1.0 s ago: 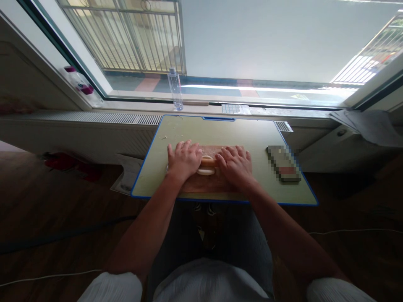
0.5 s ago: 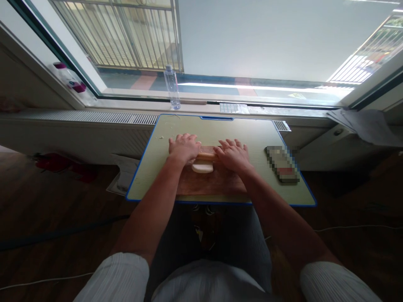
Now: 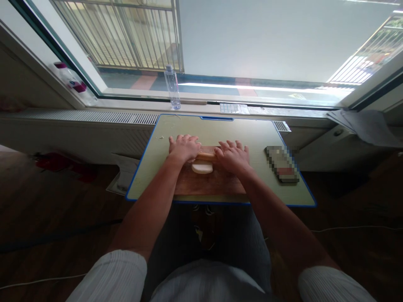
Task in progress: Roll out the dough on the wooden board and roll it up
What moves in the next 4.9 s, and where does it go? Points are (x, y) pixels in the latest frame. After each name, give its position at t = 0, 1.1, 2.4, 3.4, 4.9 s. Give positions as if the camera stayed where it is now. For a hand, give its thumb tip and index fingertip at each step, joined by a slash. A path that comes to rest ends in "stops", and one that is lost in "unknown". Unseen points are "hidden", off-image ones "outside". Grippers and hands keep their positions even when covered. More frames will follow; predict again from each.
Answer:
wooden rolling pin: (208, 157) (208, 170) (207, 176) (207, 169) (208, 157)
left hand: (200, 142)/(198, 138) (198, 162)/(196, 154) (195, 176)/(194, 160) (197, 160)/(195, 152) (199, 143)/(198, 139)
right hand: (217, 148)/(220, 142) (217, 171)/(222, 157) (218, 181)/(221, 164) (218, 165)/(223, 155) (215, 147)/(218, 140)

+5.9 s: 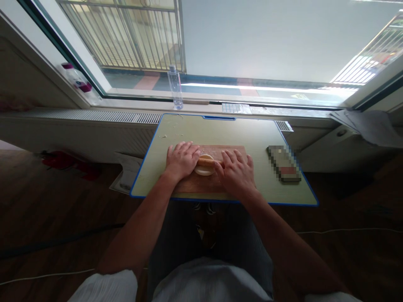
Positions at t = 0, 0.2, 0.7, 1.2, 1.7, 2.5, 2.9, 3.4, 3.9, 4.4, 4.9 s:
wooden rolling pin: (209, 163) (209, 164) (209, 171) (209, 175) (210, 168) (210, 160) (211, 157) (211, 162) (212, 164) (211, 171) (209, 174)
left hand: (198, 151)/(200, 147) (198, 153)/(199, 149) (196, 165)/(196, 153) (197, 168)/(196, 155) (200, 157)/(200, 150) (202, 144)/(202, 142) (204, 141)/(204, 138) (203, 146)/(204, 143) (203, 152)/(203, 147) (200, 159)/(200, 150) (195, 168)/(194, 154)
right hand: (216, 161)/(221, 152) (216, 164)/(222, 153) (215, 179)/(221, 162) (215, 184)/(221, 164) (214, 173)/(224, 157) (216, 155)/(222, 150) (217, 151)/(222, 146) (218, 159)/(224, 150) (217, 169)/(224, 156) (211, 187)/(221, 166) (211, 191)/(220, 169)

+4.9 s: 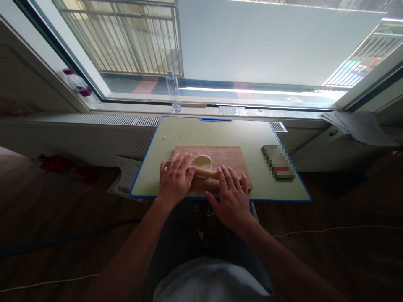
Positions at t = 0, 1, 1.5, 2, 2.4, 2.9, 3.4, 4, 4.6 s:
wooden rolling pin: (207, 174) (203, 164) (202, 160) (203, 158) (204, 161) (204, 167) (203, 173) (204, 167) (206, 160)
left hand: (193, 167)/(192, 155) (193, 157)/(191, 152) (191, 149)/(191, 146) (191, 145)/(192, 142) (194, 150)/(194, 147) (194, 162)/(193, 152) (192, 172)/(191, 161) (195, 159)/(194, 152) (197, 147)/(197, 146)
right hand: (209, 189)/(217, 168) (210, 157)/(213, 150) (207, 149)/(211, 143) (207, 146)/(211, 141) (209, 153)/(213, 148) (211, 168)/(216, 155) (211, 179)/(216, 162) (212, 166)/(217, 154) (211, 153)/(217, 145)

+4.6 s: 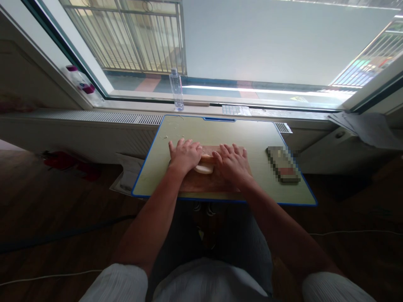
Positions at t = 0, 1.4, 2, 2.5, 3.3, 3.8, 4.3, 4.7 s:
wooden rolling pin: (208, 160) (209, 163) (208, 167) (206, 173) (203, 169) (202, 166) (203, 170) (204, 172)
left hand: (200, 146)/(200, 145) (198, 148)/(201, 145) (194, 152)/(198, 148) (188, 161)/(191, 152) (191, 170)/(189, 174) (188, 161)/(189, 154) (192, 166)/(193, 158) (193, 170)/(195, 160)
right hand: (215, 154)/(220, 145) (209, 167)/(216, 155) (202, 185)/(211, 163) (197, 196)/(206, 171) (213, 158)/(214, 153) (206, 149)/(208, 147) (211, 156)/(213, 148) (214, 162)/(216, 153)

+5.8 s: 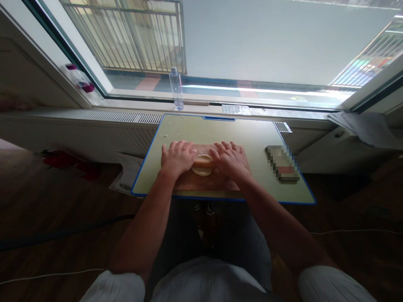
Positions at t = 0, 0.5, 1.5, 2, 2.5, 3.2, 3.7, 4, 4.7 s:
wooden rolling pin: (205, 164) (205, 159) (205, 169) (204, 166) (203, 159) (203, 155) (203, 159) (204, 162) (206, 164)
left hand: (195, 149)/(194, 144) (195, 143)/(193, 140) (192, 159)/(193, 154) (191, 155)/(192, 151) (191, 147)/(191, 144) (192, 139)/(190, 138) (192, 144)/(191, 142) (193, 148)/(193, 146) (197, 173)/(201, 156)
right hand: (212, 150)/(216, 144) (213, 142)/(216, 139) (214, 159)/(216, 151) (212, 154)/(215, 147) (211, 146)/(213, 141) (211, 140)/(216, 138) (212, 146)/(214, 145) (214, 153)/(216, 150) (217, 168)/(216, 162)

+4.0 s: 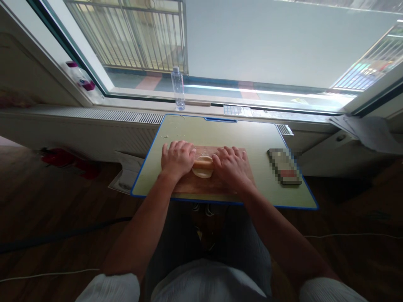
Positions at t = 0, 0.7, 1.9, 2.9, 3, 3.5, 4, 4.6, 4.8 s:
wooden rolling pin: (205, 164) (207, 166) (231, 154) (223, 152) (218, 153) (210, 162) (209, 160) (210, 166) (210, 166)
left hand: (194, 150)/(195, 147) (198, 175)/(202, 158) (208, 169)/(209, 163) (207, 164)/(205, 160) (199, 159)/(201, 159) (197, 149)/(195, 147) (197, 145)/(196, 143) (197, 154)/(197, 152) (198, 154)/(198, 151)
right hand: (215, 155)/(218, 152) (218, 170)/(217, 165) (244, 164)/(244, 160) (237, 162)/(238, 157) (235, 162)/(235, 157) (219, 156)/(219, 158) (222, 153)/(219, 150) (224, 163)/(224, 154) (224, 162)/(223, 155)

